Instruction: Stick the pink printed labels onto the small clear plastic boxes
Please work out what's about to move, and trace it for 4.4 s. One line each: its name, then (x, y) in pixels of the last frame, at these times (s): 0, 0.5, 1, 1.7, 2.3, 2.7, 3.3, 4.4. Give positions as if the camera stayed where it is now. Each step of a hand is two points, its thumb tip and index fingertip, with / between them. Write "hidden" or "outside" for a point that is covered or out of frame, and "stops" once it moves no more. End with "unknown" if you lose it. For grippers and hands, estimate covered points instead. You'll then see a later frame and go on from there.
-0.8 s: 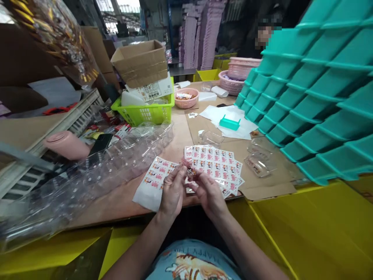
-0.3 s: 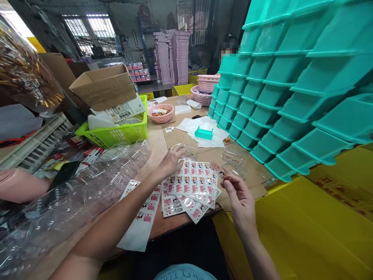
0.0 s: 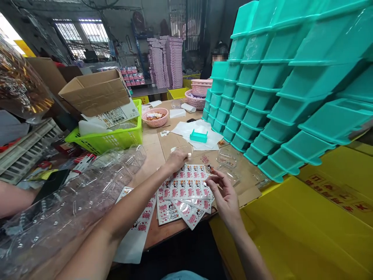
small clear plastic box: (184, 152) (172, 185) (168, 194) stops
pink printed label: (207, 165) (175, 189) (170, 198) stops
left hand: (191, 159)/(190, 158) (174, 190)/(175, 180) (170, 202)/(172, 190) (169, 202)/(170, 189) (169, 202)/(170, 192) (168, 202)/(169, 189) (168, 204)/(169, 190) (161, 196)/(167, 192)
right hand: (211, 182)/(213, 172) (188, 215)/(184, 198) (180, 222)/(178, 206) (179, 217)/(178, 204) (178, 216)/(177, 204) (178, 217)/(177, 205) (177, 214)/(176, 205) (176, 207)/(174, 205)

